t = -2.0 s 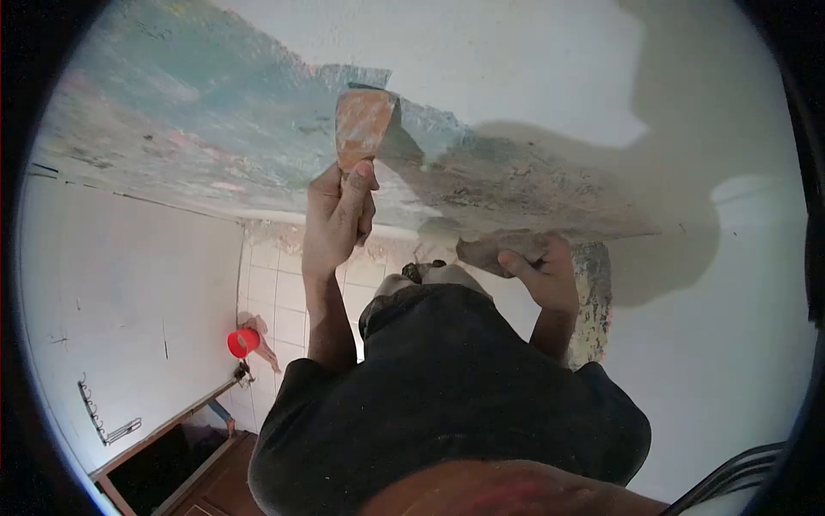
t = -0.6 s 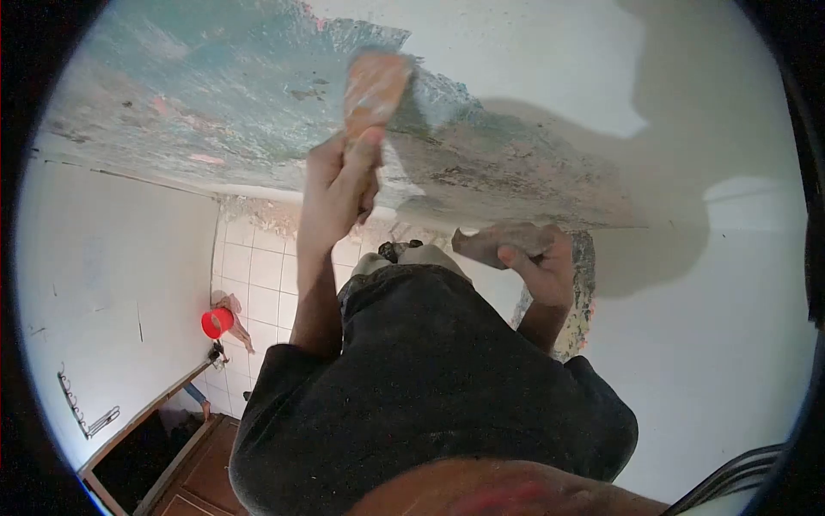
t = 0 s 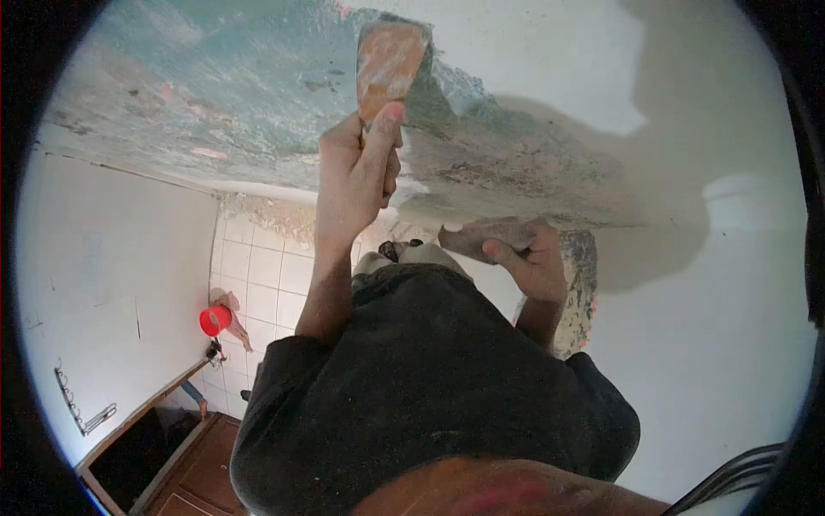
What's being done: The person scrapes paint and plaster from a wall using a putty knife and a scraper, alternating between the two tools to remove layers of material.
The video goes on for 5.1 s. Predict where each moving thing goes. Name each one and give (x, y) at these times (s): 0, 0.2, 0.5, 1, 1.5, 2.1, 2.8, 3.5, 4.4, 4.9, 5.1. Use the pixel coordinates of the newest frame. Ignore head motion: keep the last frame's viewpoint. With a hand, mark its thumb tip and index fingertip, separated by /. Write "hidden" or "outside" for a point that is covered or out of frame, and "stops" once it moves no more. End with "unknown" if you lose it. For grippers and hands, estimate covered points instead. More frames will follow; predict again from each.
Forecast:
rusty putty knife with yellow handle: (384, 93) (382, 103) (382, 105) (387, 103) (394, 107) (394, 103) (385, 108) (391, 105) (401, 100) (389, 147) (405, 157)
gray wedge-shaped scraper piece: (486, 239) (500, 239) (490, 240) (485, 243) (482, 238) (496, 241) (479, 241) (481, 244) (482, 228) (489, 235) (463, 225)
left hand: (386, 112)/(387, 152) (389, 112)/(391, 151) (387, 115)/(386, 155) (392, 117)/(390, 157) (405, 118)/(404, 164) (404, 113)/(405, 158) (393, 116)/(392, 155) (397, 110)/(397, 156) (409, 108)/(407, 156) (378, 155)/(398, 178) (415, 173)/(438, 174)
right hand: (484, 252)/(477, 235) (496, 250)/(490, 231) (489, 252)/(486, 237) (485, 255)/(478, 238) (484, 250)/(476, 232) (493, 243)/(486, 231) (479, 246)/(473, 234) (481, 252)/(473, 233) (481, 238)/(476, 224) (482, 230)/(479, 214) (437, 208)/(446, 172)

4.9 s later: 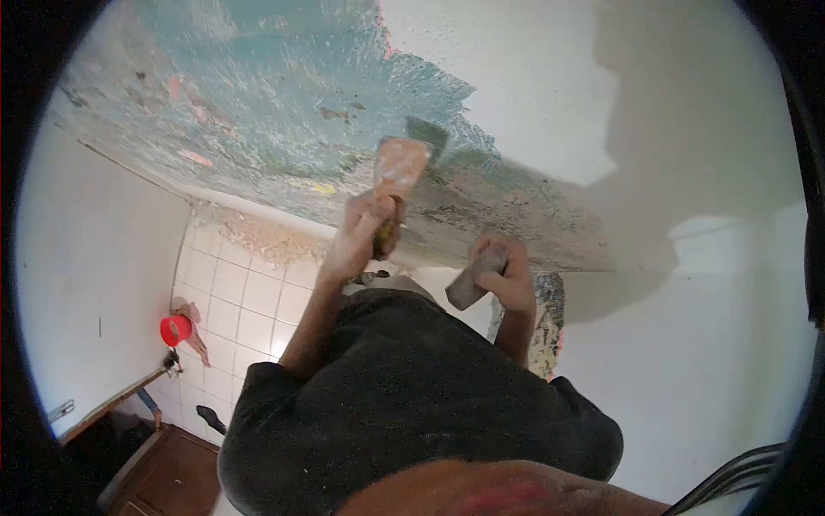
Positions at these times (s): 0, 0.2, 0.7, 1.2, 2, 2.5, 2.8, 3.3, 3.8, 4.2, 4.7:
rusty putty knife with yellow handle: (394, 187) (414, 201) (488, 241) (531, 248) (491, 212) (487, 205) (485, 203) (481, 200) stops
gray wedge-shaped scraper piece: (476, 277) (455, 267) (458, 264) (430, 290) (368, 237) (377, 236) (382, 245) (384, 252) (370, 252) (353, 251) (348, 250)
left hand: (385, 194)/(397, 218) (424, 218)/(440, 219) (464, 274)/(447, 214) (426, 287)/(420, 278) (358, 230)/(348, 226) (359, 234)/(357, 229) (370, 235)/(366, 233) (381, 233)/(367, 242) (371, 232)/(353, 243) (352, 229)/(333, 240) (346, 229)/(328, 240)
right hand: (471, 273)/(468, 257) (434, 250)/(442, 216) (451, 247)/(454, 232) (495, 242)/(493, 240) (471, 224)/(461, 224) (467, 219)/(458, 227) (461, 221)/(454, 224) (456, 216)/(448, 221) (453, 213)/(442, 223) (448, 208)/(440, 218) (454, 207)/(441, 223)

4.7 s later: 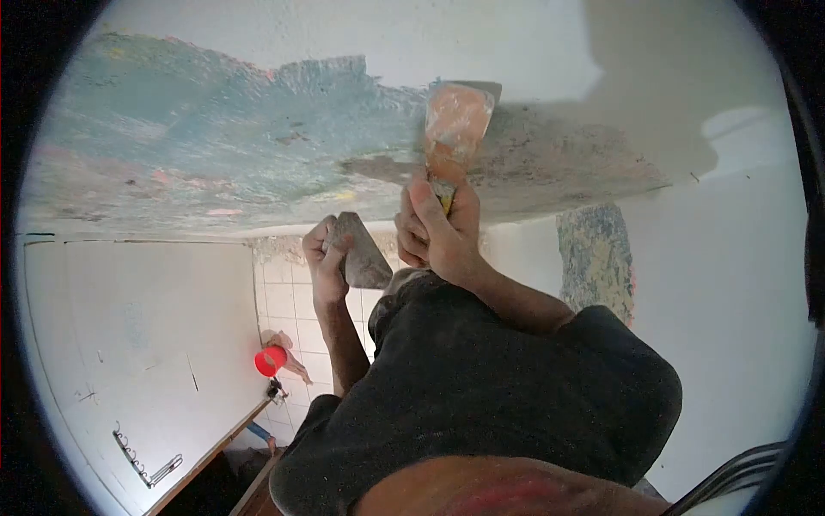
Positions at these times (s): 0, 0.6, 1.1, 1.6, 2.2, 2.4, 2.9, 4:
rusty putty knife with yellow handle: (451, 155) (454, 167) (446, 167) (448, 165) (451, 168) (445, 177) (450, 164) (446, 158)
gray wedge-shaped scraper piece: (360, 253) (363, 254) (354, 258) (351, 251) (360, 236) (363, 234) (366, 230) (368, 247)
left hand: (350, 235)/(338, 251) (354, 234)/(339, 249) (342, 240)/(331, 255) (341, 233)/(329, 248) (352, 219)/(340, 232) (353, 217)/(342, 231) (358, 210)/(345, 225) (360, 229)/(345, 244)
right hand: (423, 180)/(420, 201) (424, 178)/(421, 196) (415, 185)/(410, 190) (432, 185)/(420, 164) (453, 187)/(416, 163) (454, 186)/(437, 175) (432, 186)/(432, 149) (419, 173)/(394, 161)

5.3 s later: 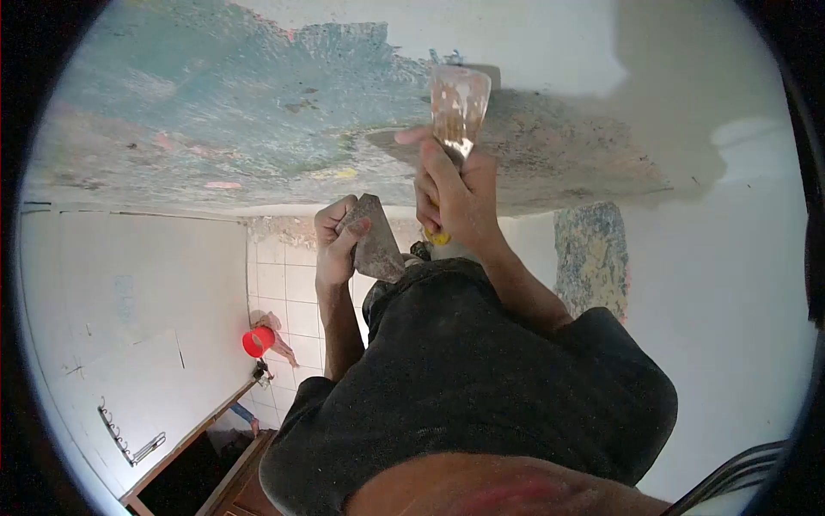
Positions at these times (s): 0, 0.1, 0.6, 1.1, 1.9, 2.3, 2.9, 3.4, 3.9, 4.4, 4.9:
rusty putty knife with yellow handle: (455, 139) (458, 127) (460, 130) (460, 126) (446, 150) (455, 169) (443, 126) (444, 124) (450, 122) (455, 125) (435, 132)
gray wedge-shaped scraper piece: (374, 240) (370, 238) (366, 241) (365, 240) (360, 245) (358, 234) (360, 230) (368, 234) (375, 239) (376, 244) (370, 245)
left hand: (367, 219)/(353, 233) (361, 219)/(348, 233) (354, 222)/(344, 236) (354, 221)/(342, 235) (348, 227)/(339, 236) (346, 216)/(337, 228) (350, 213)/(337, 226) (356, 215)/(343, 230) (364, 220)/(351, 232) (364, 225)/(350, 237) (359, 228)/(346, 239)
right hand: (431, 142)/(401, 141) (428, 134)/(398, 137) (430, 136)/(402, 138) (430, 135)/(402, 143) (454, 145)/(416, 163) (450, 171)/(441, 155) (414, 121)/(421, 165) (415, 116)/(425, 167) (415, 111)/(420, 158) (421, 116)/(430, 164) (405, 118)/(413, 168)

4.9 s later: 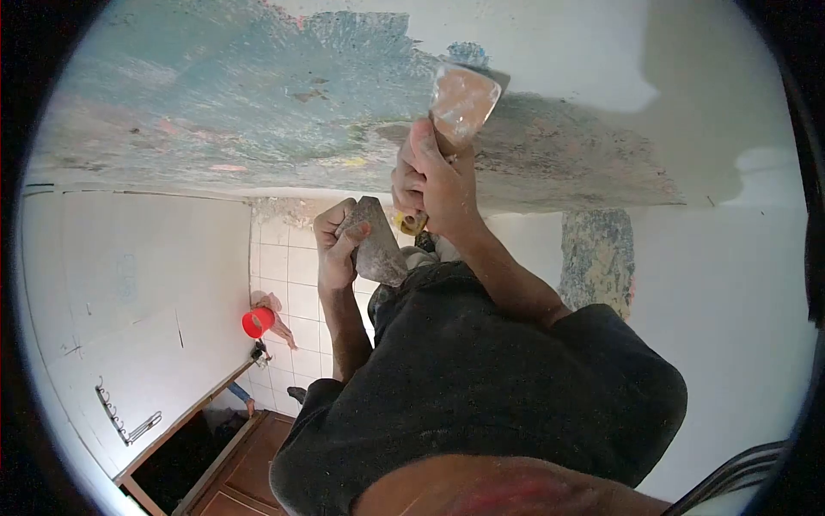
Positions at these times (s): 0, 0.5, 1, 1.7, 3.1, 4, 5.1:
rusty putty knife with yellow handle: (451, 133) (440, 142) (450, 131) (454, 130) (455, 125) (446, 134) (428, 131)
gray wedge-shaped scraper piece: (376, 243) (373, 244) (377, 251) (375, 256) (374, 245) (384, 254) (376, 268)
left hand: (365, 225)/(351, 235) (364, 223)/(351, 236) (369, 228)/(355, 240) (368, 238)/(351, 251) (365, 221)/(347, 237) (379, 233)/(361, 248) (370, 256)/(357, 262)
right hand: (420, 116)/(426, 169) (406, 124)/(415, 172) (415, 104)/(427, 158) (422, 112)/(430, 165) (423, 104)/(435, 163) (418, 114)/(427, 166) (394, 115)/(404, 164)

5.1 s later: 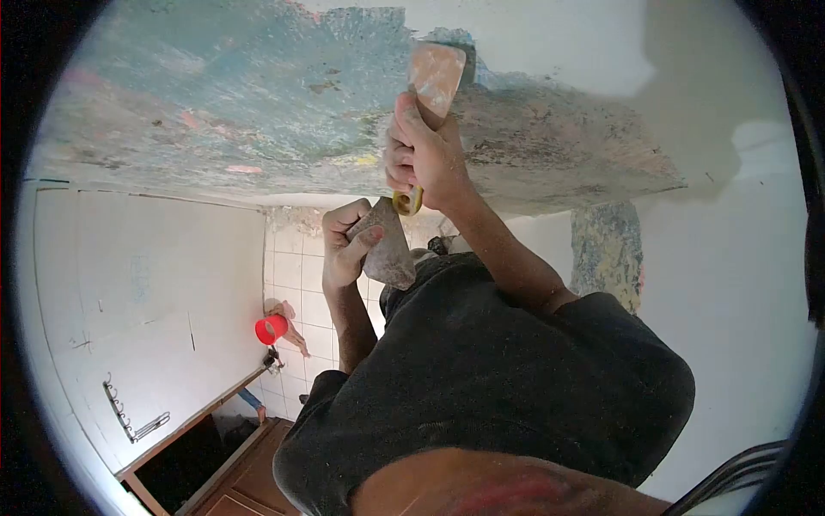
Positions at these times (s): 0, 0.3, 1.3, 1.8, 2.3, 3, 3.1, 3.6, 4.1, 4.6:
rusty putty knife with yellow handle: (429, 110) (413, 120) (413, 97) (424, 87) (421, 91) (428, 82) (431, 80) (462, 149) (534, 133) (497, 180)
gray wedge-shaped scraper piece: (384, 244) (371, 253) (367, 258) (365, 260) (366, 259) (369, 256) (374, 254) (403, 206) (428, 158) (414, 124)
left hand: (379, 231)/(366, 238) (360, 243)/(347, 250) (353, 245)/(341, 251) (350, 249)/(339, 256) (353, 252)/(342, 257) (361, 245)/(350, 251) (365, 246)/(355, 251) (429, 216)/(413, 208) (453, 155)/(458, 144) (497, 225)/(496, 189)
right hand: (398, 96)/(409, 140) (389, 96)/(396, 137) (384, 78)/(396, 126) (390, 73)/(403, 122) (394, 76)/(406, 129) (401, 69)/(410, 120) (402, 70)/(412, 121) (416, 186)/(409, 156) (453, 168)/(470, 151) (480, 189)/(474, 98)

